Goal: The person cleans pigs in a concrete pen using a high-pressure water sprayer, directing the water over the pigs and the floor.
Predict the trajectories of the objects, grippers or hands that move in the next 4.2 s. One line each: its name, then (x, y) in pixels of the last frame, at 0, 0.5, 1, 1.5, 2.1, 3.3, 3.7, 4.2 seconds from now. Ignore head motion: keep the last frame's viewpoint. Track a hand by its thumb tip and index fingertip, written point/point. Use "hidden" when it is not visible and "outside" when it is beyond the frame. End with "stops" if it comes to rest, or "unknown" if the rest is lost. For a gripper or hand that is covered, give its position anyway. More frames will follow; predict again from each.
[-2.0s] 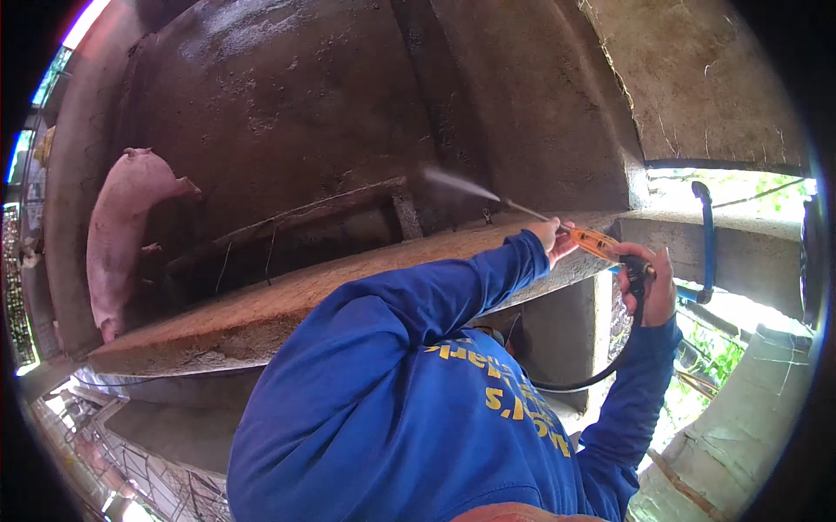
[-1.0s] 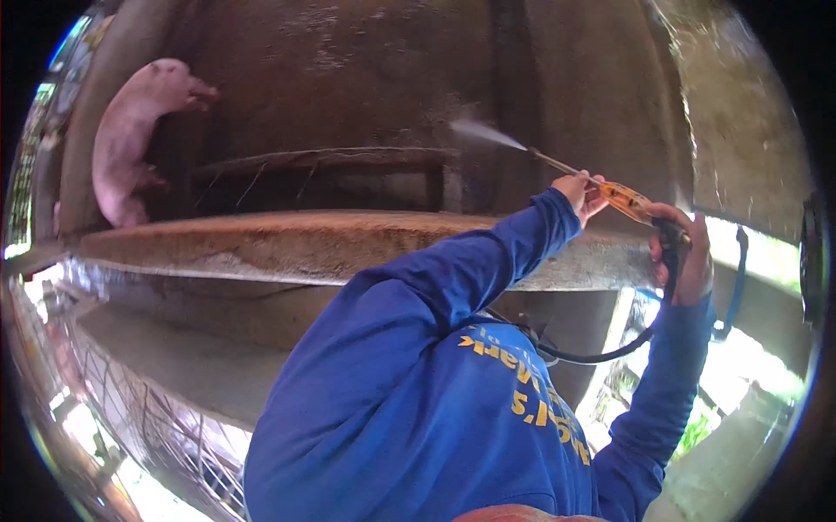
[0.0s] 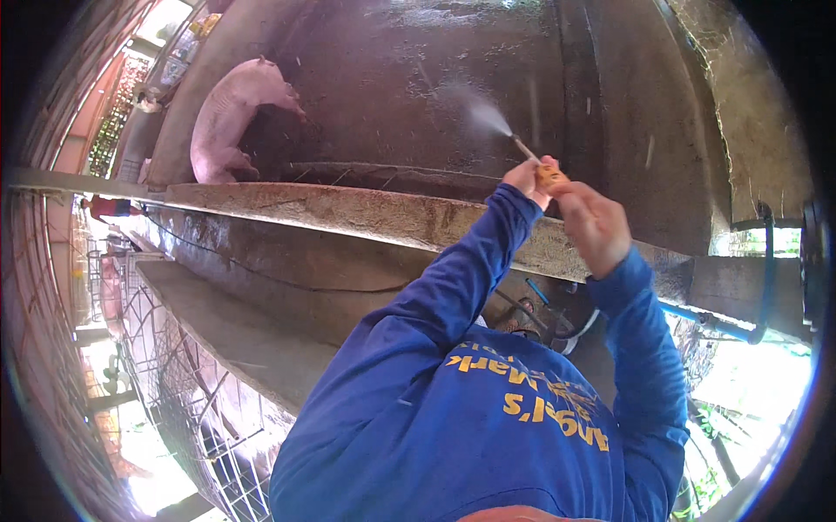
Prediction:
orange pressure spray gun with black hose: (550, 176) (399, 155) (431, 130) (422, 89) (375, 63) (317, 63) (328, 105) (305, 139)
left hand: (537, 163)/(541, 162) (413, 155)/(419, 158) (459, 129)/(467, 124) (439, 102)/(447, 98) (393, 82)/(400, 77) (331, 73)/(336, 69) (356, 104)/(360, 103) (332, 130)/(337, 129)
right hand: (565, 197)/(557, 195) (369, 159)/(377, 167) (363, 101)/(388, 131) (353, 39)/(384, 72) (324, 20)/(346, 45) (283, 26)/(289, 52) (273, 80)/(292, 101) (259, 134)/(274, 144)

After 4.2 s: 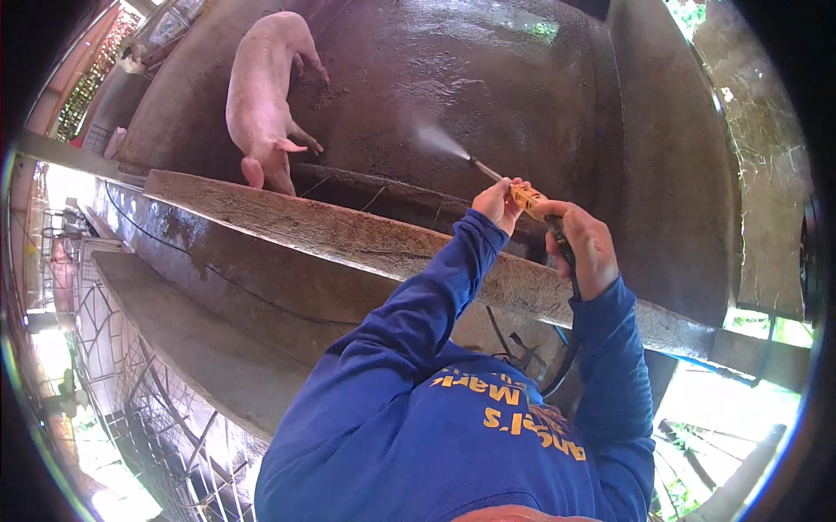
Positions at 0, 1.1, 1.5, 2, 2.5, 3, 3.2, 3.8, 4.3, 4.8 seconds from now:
orange pressure spray gun with black hose: (526, 198) (515, 137) (528, 121) (542, 111) (558, 122) (548, 111) (542, 108) (575, 112) (599, 149) (619, 165)
left hand: (506, 178)/(516, 180) (493, 119)/(505, 122) (512, 108)/(520, 111) (526, 98)/(536, 103) (542, 104)/(548, 109) (534, 92)/(541, 97) (527, 90)/(536, 96) (563, 96)/(567, 103) (584, 133)/(589, 139) (612, 152)/(613, 157)
right hand: (578, 210)/(545, 213) (543, 145)/(521, 145) (544, 132)/(534, 136) (548, 120)/(545, 123) (565, 132)/(562, 132) (550, 128)/(552, 120) (546, 123)/(548, 115) (579, 118)/(579, 115) (613, 156)/(607, 157) (628, 176)/(628, 170)

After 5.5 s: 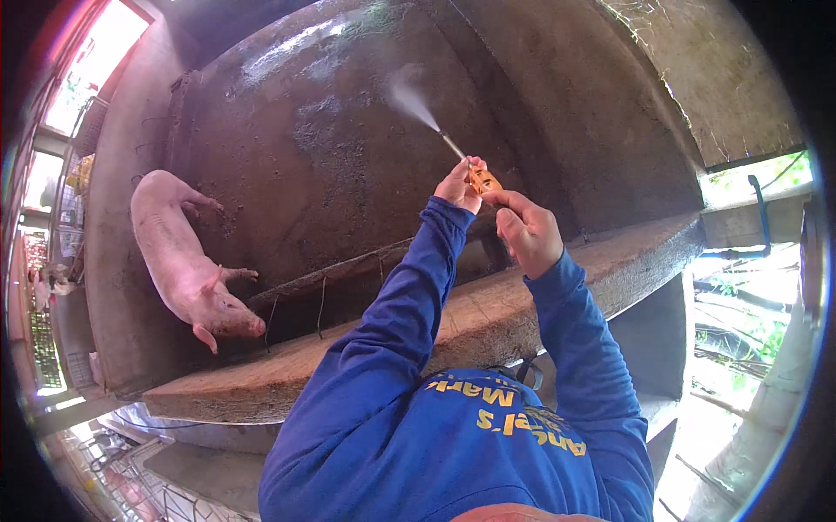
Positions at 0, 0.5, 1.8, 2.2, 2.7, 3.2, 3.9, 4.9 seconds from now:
orange pressure spray gun with black hose: (482, 181) (477, 175) (533, 174) (618, 188) (712, 239) (715, 238) (699, 189) (693, 172)
left hand: (469, 158)/(473, 162) (460, 152)/(467, 156) (514, 153)/(525, 156) (585, 157)/(592, 160) (686, 207)/(687, 209) (690, 203)/(693, 206) (672, 154)/(673, 156) (664, 138)/(667, 141)
right hand: (501, 214)/(494, 203) (486, 209)/(484, 197) (569, 182)/(546, 183) (679, 215)/(647, 209) (753, 265)/(733, 258) (750, 275)/(733, 261) (738, 225)/(719, 209) (735, 207)/(714, 191)

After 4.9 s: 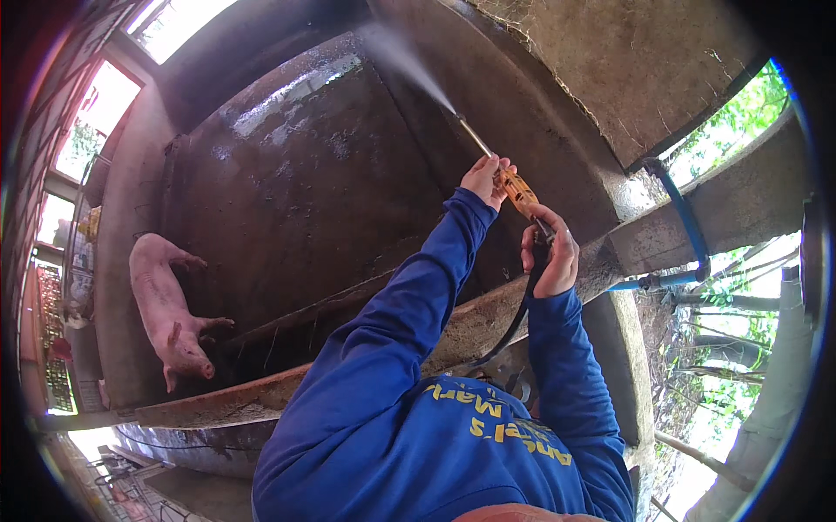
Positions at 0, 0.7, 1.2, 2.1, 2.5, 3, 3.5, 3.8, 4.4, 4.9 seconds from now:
orange pressure spray gun with black hose: (517, 192) (494, 199) (491, 198) (493, 195) (488, 192) (486, 188) (483, 187) (480, 187) stops
left hand: (493, 157)/(498, 160) (473, 169)/(475, 169) (467, 167)/(471, 168) (474, 165)/(477, 168) (471, 162)/(475, 164) (469, 159)/(475, 161) (468, 158)/(474, 160) (464, 157)/(469, 158) (461, 152)/(466, 153) (457, 150)/(463, 152)
right hand: (570, 228)/(535, 211) (541, 224)/(509, 213) (539, 223)/(506, 213) (532, 223)/(501, 213) (530, 217)/(499, 206) (521, 214)/(495, 202) (518, 216)/(492, 204) (513, 217)/(489, 204) stops

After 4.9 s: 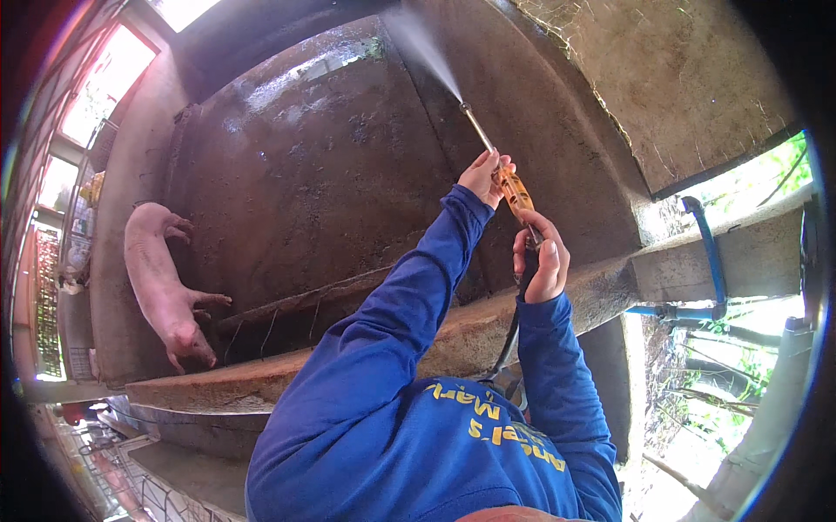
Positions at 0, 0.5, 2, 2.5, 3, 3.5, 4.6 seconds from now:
left hand: (494, 151)/(499, 154) (492, 156)/(496, 159) (496, 154)/(499, 155) (491, 160)/(494, 160) (496, 154)/(501, 154) (503, 158)/(507, 159) (478, 166)/(481, 165)
right hand: (557, 241)/(527, 216) (557, 237)/(526, 216) (552, 219)/(524, 201) (551, 227)/(523, 210) stops

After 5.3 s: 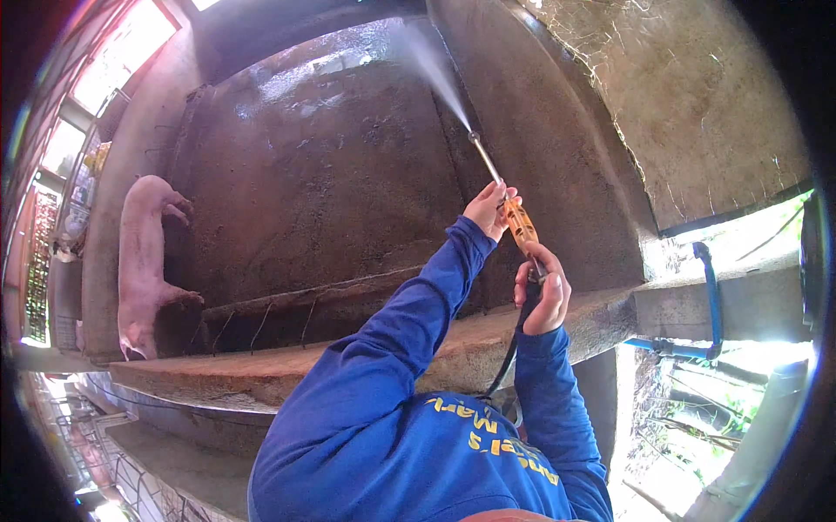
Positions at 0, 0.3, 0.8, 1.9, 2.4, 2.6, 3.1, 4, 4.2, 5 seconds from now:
orange pressure spray gun with black hose: (520, 226) (499, 228) (494, 226) (508, 229) (510, 237) (508, 245) (478, 252) (470, 265) (483, 273) (568, 310)
left hand: (500, 185)/(504, 185) (477, 190)/(482, 192) (470, 186)/(474, 186) (490, 196)/(495, 199) (494, 207)/(498, 211) (493, 224)/(500, 231) (457, 225)/(463, 227) (450, 242)/(456, 245) (469, 251)/(478, 257) (565, 285)/(571, 291)
right hand: (563, 274)/(533, 247) (544, 274)/(512, 251) (544, 275)/(510, 250) (544, 264)/(520, 248) (536, 264)/(518, 252) (534, 257)/(515, 254) (516, 275)/(488, 267) (512, 279)/(486, 277) (513, 282)/(490, 283) (592, 330)/(572, 320)

